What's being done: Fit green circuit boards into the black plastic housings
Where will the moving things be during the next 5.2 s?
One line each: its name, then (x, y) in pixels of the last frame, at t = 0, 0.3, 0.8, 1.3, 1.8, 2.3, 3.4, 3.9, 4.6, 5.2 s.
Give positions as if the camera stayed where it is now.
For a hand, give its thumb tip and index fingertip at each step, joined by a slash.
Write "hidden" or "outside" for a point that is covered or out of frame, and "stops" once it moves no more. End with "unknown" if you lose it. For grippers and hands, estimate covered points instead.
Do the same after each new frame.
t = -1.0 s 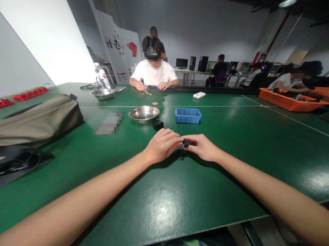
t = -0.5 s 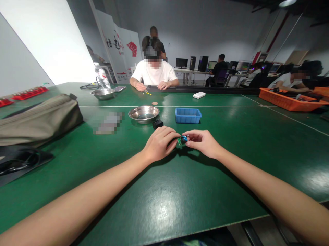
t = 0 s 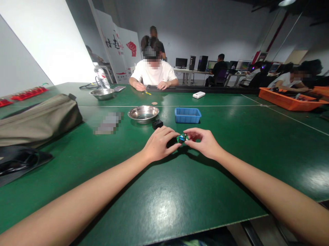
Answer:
green circuit board: (182, 138) (183, 138) (189, 133) (188, 135) (188, 135) (187, 135) (189, 134) (188, 134) (181, 140) (179, 140)
black plastic housing: (172, 141) (172, 141) (170, 137) (171, 136) (172, 136) (172, 135) (172, 135) (170, 135) (174, 140) (174, 140)
left hand: (181, 145)/(180, 137) (181, 145)/(181, 136) (173, 144)/(171, 135) (169, 140)/(172, 133) (171, 140)/(172, 134) (172, 140)/(173, 133) (173, 140)/(172, 134) (170, 142)/(171, 133) (180, 146)/(180, 138) (179, 145)/(179, 136)
right hand: (185, 143)/(182, 134) (184, 144)/(183, 134) (188, 138)/(191, 133) (186, 141)/(190, 134) (186, 142)/(189, 135) (186, 141)/(189, 134) (187, 139)/(190, 133) (187, 139)/(190, 133) (180, 146)/(180, 138) (185, 143)/(182, 143)

